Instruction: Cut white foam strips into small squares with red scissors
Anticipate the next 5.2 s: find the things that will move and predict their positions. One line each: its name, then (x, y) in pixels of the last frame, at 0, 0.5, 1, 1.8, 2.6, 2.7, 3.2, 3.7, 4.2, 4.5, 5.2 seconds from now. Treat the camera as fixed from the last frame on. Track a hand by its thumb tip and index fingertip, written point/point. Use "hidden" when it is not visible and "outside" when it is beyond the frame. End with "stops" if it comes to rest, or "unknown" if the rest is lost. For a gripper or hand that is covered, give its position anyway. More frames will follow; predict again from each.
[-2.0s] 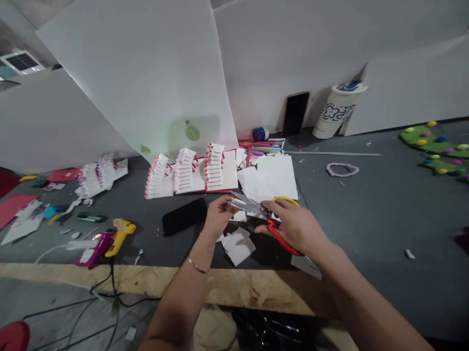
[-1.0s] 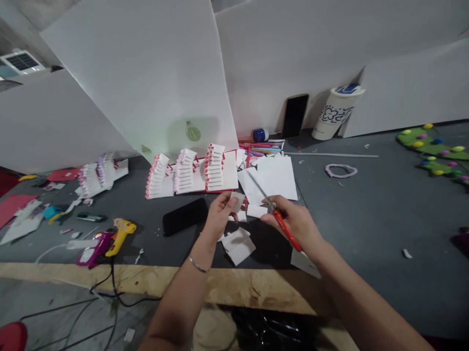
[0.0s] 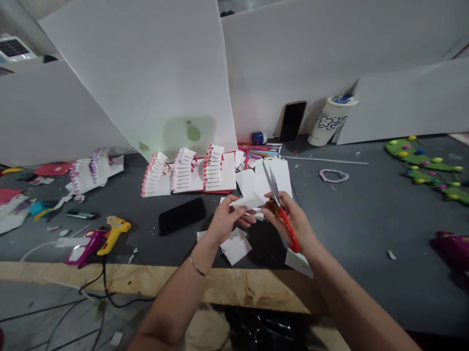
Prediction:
red and yellow handled scissors: (279, 207) (277, 208) (275, 218) (274, 219) (273, 218) (273, 218) (272, 218) (271, 218) (272, 216) (278, 205) (295, 198)
white foam piece: (248, 202) (238, 197) (234, 197) (233, 198) (232, 198) (232, 198) (232, 198) (230, 197) (231, 198) (233, 198) (230, 202)
left hand: (250, 208)/(241, 205) (242, 202)/(241, 204) (238, 201)/(236, 204) (238, 201)/(236, 204) (238, 200)/(236, 203) (238, 200)/(236, 203) (237, 200)/(235, 203) (237, 200)/(235, 204) (237, 199)/(235, 203) (238, 200)/(237, 203) (249, 210)/(254, 206)
right hand: (262, 212)/(266, 200) (263, 216)/(266, 204) (265, 227)/(264, 223) (264, 226)/(264, 222) (264, 227)/(263, 221) (263, 228)/(263, 223) (261, 226)/(264, 227) (260, 226)/(265, 229) (261, 223)/(265, 227) (267, 214)/(268, 210) (279, 199)/(284, 191)

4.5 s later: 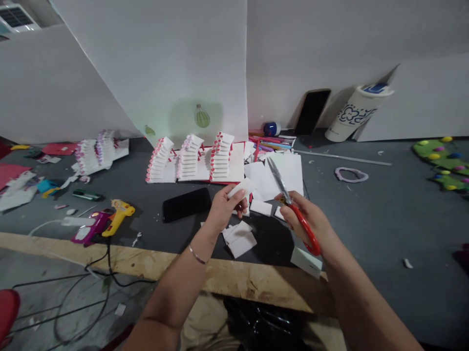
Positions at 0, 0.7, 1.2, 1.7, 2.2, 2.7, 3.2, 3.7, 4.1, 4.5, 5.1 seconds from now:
red and yellow handled scissors: (289, 200) (308, 194) (326, 189) (330, 188) (330, 187) (317, 189) (294, 202) (295, 199) (295, 189) (297, 182) (290, 185)
white foam piece: (241, 242) (241, 242) (241, 242) (241, 242) (241, 242) (239, 224) (261, 178) (260, 176) (255, 165) (256, 164) (253, 158)
left hand: (247, 192)/(244, 195) (256, 203)/(261, 199) (285, 211)/(292, 212) (282, 223)/(291, 211) (253, 209)/(251, 210) (239, 234)/(240, 229) (277, 181)/(268, 185) (273, 182)/(266, 183) (267, 171)/(264, 175) (272, 170)/(264, 174) (268, 167)/(260, 170)
right hand: (277, 209)/(276, 205) (291, 194)/(296, 186) (306, 188)/(311, 182) (311, 185)/(315, 179) (313, 185)/(316, 179) (302, 191)/(305, 183) (280, 205)/(283, 189) (280, 206)/(282, 189) (278, 201)/(281, 181) (280, 197)/(286, 173) (271, 202)/(277, 177)

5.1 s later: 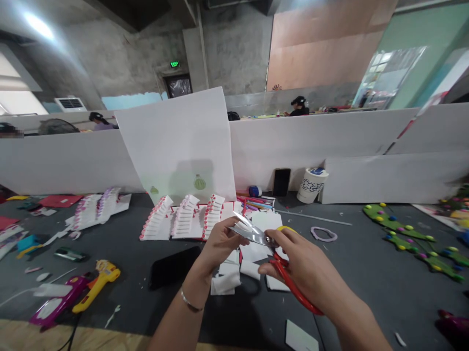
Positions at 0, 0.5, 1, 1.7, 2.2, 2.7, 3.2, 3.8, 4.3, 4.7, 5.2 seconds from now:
red and yellow handled scissors: (273, 248) (271, 248) (270, 248) (273, 250) (278, 244) (277, 226) (277, 226) (268, 237) (269, 237) (270, 238) (268, 257)
white foam piece: (243, 224) (240, 224) (240, 224) (241, 225) (242, 229) (249, 229) (243, 225) (236, 219) (234, 217) (234, 217) (237, 240)
left hand: (251, 235)/(248, 234) (250, 236)/(245, 236) (248, 234)/(244, 238) (251, 235)/(244, 241) (254, 233)/(250, 236) (248, 228)/(241, 224) (250, 228)/(248, 226) (244, 220)/(241, 217) (243, 218)/(240, 217) (243, 219)/(239, 213) (245, 244)/(243, 236)
right hand: (259, 264)/(262, 240) (256, 265)/(263, 243) (255, 267)/(263, 243) (259, 263)/(266, 240) (261, 253)/(267, 237) (260, 237)/(265, 224) (262, 232)/(265, 223) (260, 239)/(257, 240) (261, 242)/(259, 243) (262, 242)/(261, 246) (264, 261)/(260, 266)

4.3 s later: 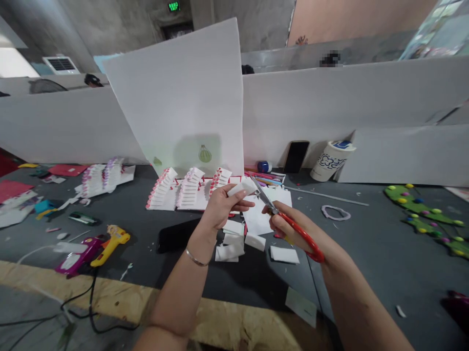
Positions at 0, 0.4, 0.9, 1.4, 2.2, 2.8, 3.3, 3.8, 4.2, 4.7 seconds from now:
red and yellow handled scissors: (278, 212) (279, 213) (274, 231) (276, 240) (279, 239) (279, 239) (278, 238) (279, 238) (290, 230) (298, 228)
white foam piece: (243, 188) (242, 189) (244, 212) (246, 216) (245, 217) (245, 216) (246, 216) (246, 216) (244, 214) (256, 220)
left hand: (251, 191)/(247, 190) (250, 192)/(246, 186) (251, 218)/(248, 210) (252, 223)/(250, 216) (253, 222)/(250, 214) (253, 222)/(250, 215) (254, 223)/(253, 217) (254, 223)/(250, 217) (246, 216)/(242, 209) (261, 228)/(258, 218)
right hand: (269, 216)/(265, 217) (270, 217)/(267, 220) (269, 234)/(264, 238) (270, 244)/(265, 243) (269, 246)/(269, 245) (267, 244)/(269, 245) (266, 245)/(270, 245) (266, 243)/(271, 243) (274, 232)/(278, 224) (282, 224)/(284, 220)

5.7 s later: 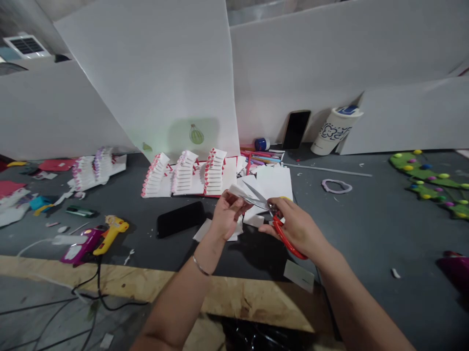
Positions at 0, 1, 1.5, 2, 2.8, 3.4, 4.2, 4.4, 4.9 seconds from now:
red and yellow handled scissors: (273, 214) (273, 215) (274, 216) (266, 221) (262, 221) (261, 221) (262, 222) (263, 218) (264, 218)
right hand: (260, 225)/(265, 207) (261, 226)/(266, 209) (264, 229)/(265, 219) (265, 226)/(256, 227) (258, 228)/(254, 231) (255, 224)/(254, 232) (253, 226)/(253, 230) (254, 226)/(254, 226) (255, 222)/(255, 226)

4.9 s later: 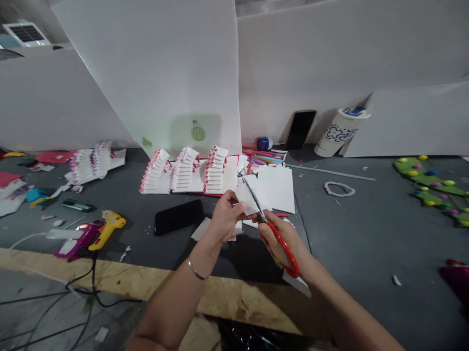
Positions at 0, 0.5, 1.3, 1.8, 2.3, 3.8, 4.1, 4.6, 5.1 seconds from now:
red and yellow handled scissors: (265, 219) (285, 206) (267, 217) (262, 221) (263, 221) (267, 219) (266, 217) (287, 210) (287, 208)
white foam piece: (245, 199) (254, 208) (236, 189) (231, 187) (232, 187) (246, 194) (247, 193) (252, 194) (247, 199)
left hand: (251, 205)/(238, 203) (253, 211)/(251, 209) (242, 196)/(235, 193) (237, 193)/(231, 192) (237, 193)/(230, 195) (252, 201)/(243, 204) (253, 201)/(244, 204) (261, 209)/(254, 209) (250, 198)/(246, 203)
right hand: (255, 223)/(254, 227) (267, 213)/(270, 204) (257, 222)/(254, 221) (253, 227)/(254, 225) (250, 225)/(255, 221) (254, 224)/(258, 220) (256, 222)/(258, 220) (264, 214)/(273, 203) (268, 213)/(272, 204)

